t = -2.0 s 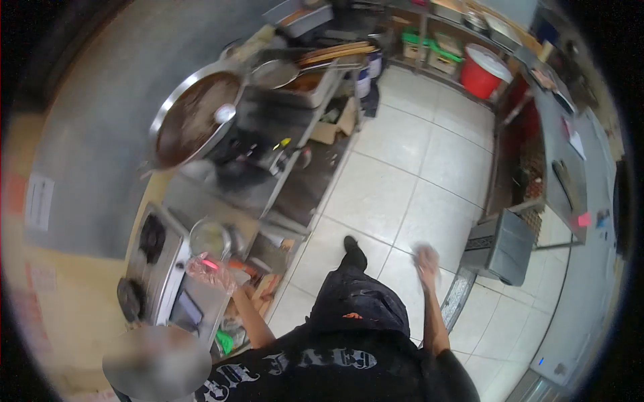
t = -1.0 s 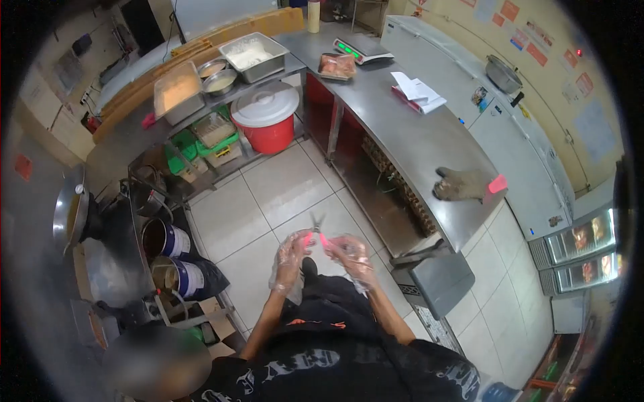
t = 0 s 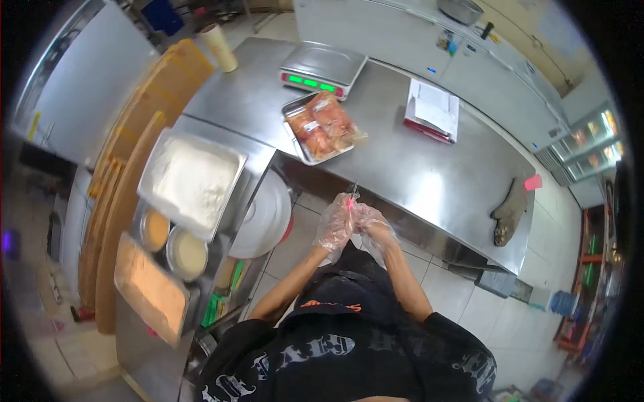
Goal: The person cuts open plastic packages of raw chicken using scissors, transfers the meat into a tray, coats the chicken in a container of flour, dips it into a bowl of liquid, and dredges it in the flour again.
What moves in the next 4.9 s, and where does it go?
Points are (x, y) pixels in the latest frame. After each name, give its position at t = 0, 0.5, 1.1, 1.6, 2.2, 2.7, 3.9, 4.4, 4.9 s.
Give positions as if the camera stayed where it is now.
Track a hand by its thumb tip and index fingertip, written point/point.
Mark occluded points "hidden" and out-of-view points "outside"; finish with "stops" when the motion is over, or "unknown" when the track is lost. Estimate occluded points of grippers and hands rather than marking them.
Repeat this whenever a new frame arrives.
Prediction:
pink-handled scissors: (351, 201) (356, 123) (307, 81) (360, 93) (341, 86) (335, 82) (318, 90) (321, 87) (370, 139)
plastic package of raw chicken: (335, 118) (335, 118) (321, 85) (310, 89) (314, 85) (315, 82) (326, 89) (310, 89) (307, 95)
left hand: (354, 206)/(352, 199) (306, 147)/(290, 146) (307, 88)/(295, 75) (312, 77)/(316, 72) (327, 72)/(327, 66) (328, 67)/(323, 61) (325, 72)/(325, 67) (274, 64)/(274, 67) (277, 75)/(279, 76)
right hand: (351, 216)/(351, 213) (358, 124)/(370, 116) (306, 86)/(309, 83) (362, 96)/(362, 91) (348, 87)/(341, 74) (345, 84)/(337, 74) (324, 89)/(323, 85) (325, 92)/(321, 80) (365, 135)/(365, 132)

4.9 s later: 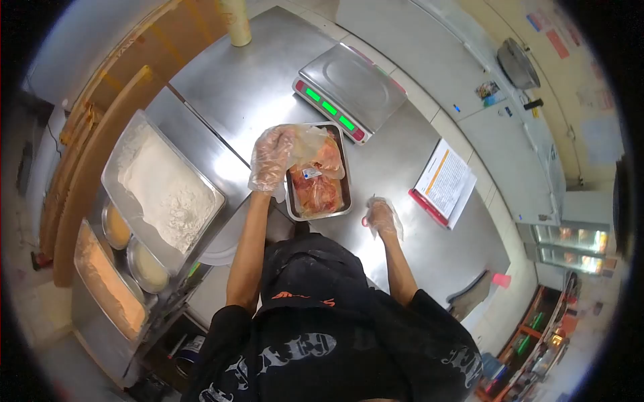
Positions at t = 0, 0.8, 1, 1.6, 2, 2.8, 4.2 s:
plastic package of raw chicken: (320, 153) (316, 145) (313, 145) (327, 138) (316, 140) (283, 155) (278, 153)
handful of raw chicken pieces: hidden hidden hidden hidden hidden (344, 174) (258, 385)
left hand: (289, 133)/(291, 132) (324, 159)/(324, 153) (321, 159)/(322, 153) (274, 174)/(271, 174) (281, 199)/(275, 198) (270, 208)/(276, 193) (172, 265)/(178, 263)
right hand: (367, 211)/(368, 206) (315, 160)/(313, 152) (309, 170)/(310, 154) (331, 170)/(326, 161) (312, 154)/(303, 152) (323, 193)/(320, 185) (191, 322)/(183, 304)

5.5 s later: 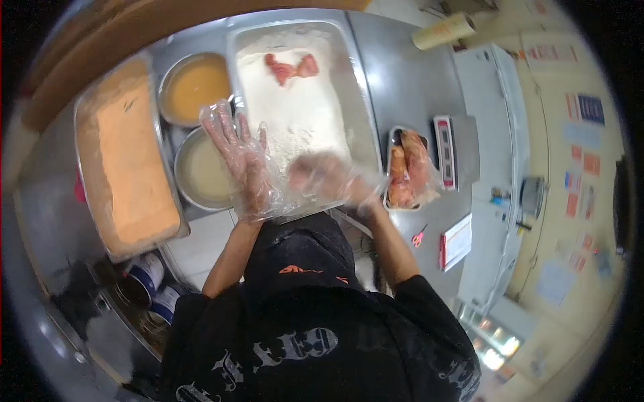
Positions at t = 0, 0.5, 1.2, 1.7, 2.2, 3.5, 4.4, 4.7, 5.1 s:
plastic package of raw chicken: (418, 163) (418, 163) (441, 182) (339, 108) (297, 67) (358, 107) (456, 189) (489, 215) (497, 227)
plastic package of raw chicken: (399, 178) (399, 178) (399, 178) (399, 178) (399, 178) (399, 178) (399, 178) (409, 175) (421, 182)
left hand: (260, 157)/(214, 121) (401, 155)/(389, 123) (435, 169)/(448, 178) (298, 108)/(301, 92) (331, 13)/(317, 46) (265, 57)/(273, 66) (431, 213)/(435, 205) (413, 209)/(421, 203) (426, 212)/(431, 207)
right hand: (332, 150)/(312, 164) (432, 204)/(429, 201) (493, 184)/(487, 189) (448, 135)/(435, 131) (334, 78)/(331, 79) (409, 105)/(411, 95) (443, 192)/(441, 190) (466, 210)/(467, 203) (468, 211)/(483, 207)

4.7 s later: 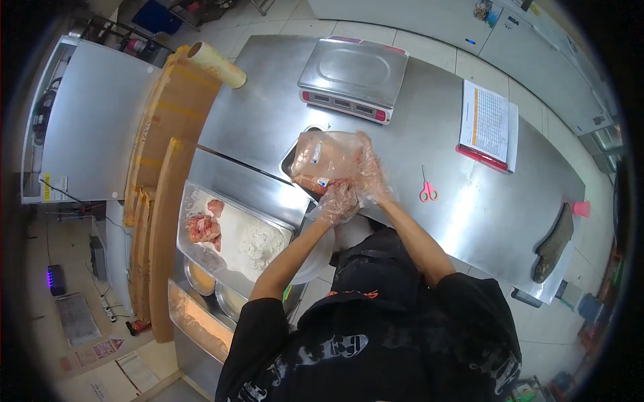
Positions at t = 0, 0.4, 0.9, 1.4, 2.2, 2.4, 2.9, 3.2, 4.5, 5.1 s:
pink-handled scissors: (427, 187) (427, 187) (427, 187) (427, 187) (426, 185) (429, 183) (428, 182) (428, 180) (316, 155) (290, 161)
plastic package of raw chicken: (328, 156) (351, 144) (309, 128) (322, 170) (342, 177) stops
plastic package of raw chicken: (318, 183) (327, 177) (297, 167) (261, 161) (315, 188) (316, 193) (318, 189) (326, 181) (319, 174) (315, 175)
small steel tray: (322, 169) (322, 169) (322, 169) (330, 179) stops
left hand: (351, 202)/(353, 187) (357, 193)/(361, 180) (274, 166)/(269, 159) (256, 163)/(247, 165) (286, 185)/(280, 182) (306, 195)/(307, 190) (301, 193)/(302, 183) (304, 155)/(309, 143) (296, 151)/(298, 147) (277, 132)/(276, 133)
right hand: (353, 158)/(358, 141) (367, 148)/(372, 119) (343, 137)/(347, 118) (336, 179)/(336, 180) (425, 195)/(430, 194) (427, 194)/(434, 191) (433, 190)/(437, 187) (435, 185)/(438, 181) (326, 161)/(328, 143) (299, 163)/(297, 152)

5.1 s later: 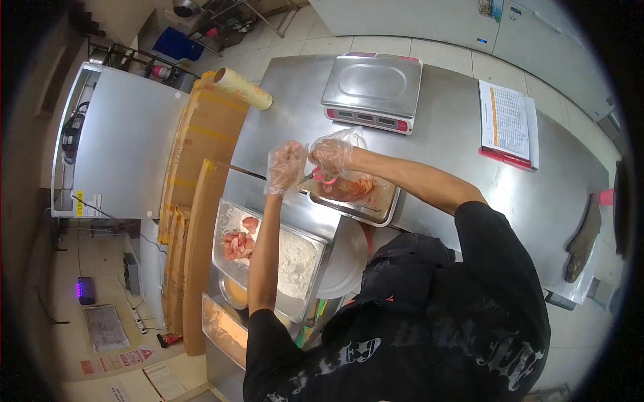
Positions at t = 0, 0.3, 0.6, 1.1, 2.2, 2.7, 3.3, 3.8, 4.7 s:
pink-handled scissors: (318, 176) (356, 160) (433, 190) stops
plastic package of raw chicken: (342, 187) (333, 185) (328, 189) (338, 186) (348, 193) (357, 192) (334, 202) (359, 188) (365, 190)
left hand: (303, 148)/(302, 149) (265, 152)/(272, 157) (260, 164)/(267, 162) (265, 159)/(269, 165) (281, 135)/(294, 137) (269, 152)/(281, 159) (317, 209)/(304, 204) (347, 194)/(337, 186) (355, 192)/(355, 186)
right hand: (327, 177)/(324, 166) (366, 167)/(367, 154) (435, 188)/(437, 183) (334, 193)/(332, 188) (346, 200)/(344, 191) (353, 188)/(347, 188) (343, 196)/(334, 189) (353, 199)/(349, 190) (378, 200)/(365, 191)

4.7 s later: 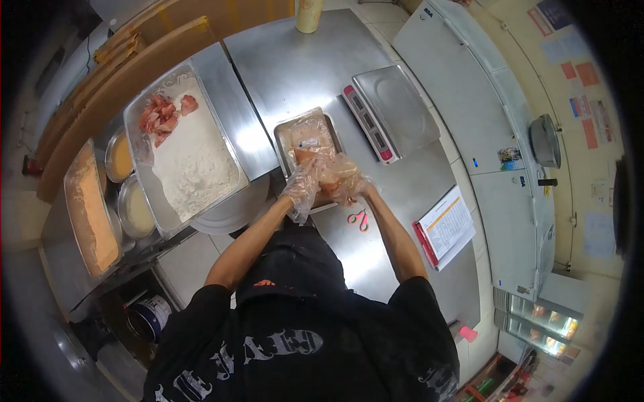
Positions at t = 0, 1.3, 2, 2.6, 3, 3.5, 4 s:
plastic package of raw chicken: (327, 173) (322, 175) (312, 155) (291, 145) (285, 146) (269, 156) (277, 155)
large handful of raw chicken: hidden (335, 172) (363, 159) (296, 200) (226, 208) (157, 101) (164, 88)
left hand: (320, 167)/(319, 162) (308, 170)/(307, 162) (310, 157)/(313, 158) (299, 162)/(302, 161) (288, 168)/(292, 167) (278, 153)/(282, 152) (281, 154)/(285, 155)
right hand: (329, 190)/(325, 173) (338, 184)/(338, 176) (342, 153)/(351, 141) (241, 96)/(253, 84) (196, 89)/(206, 79) (142, 104)/(147, 100) (144, 86)/(152, 80)

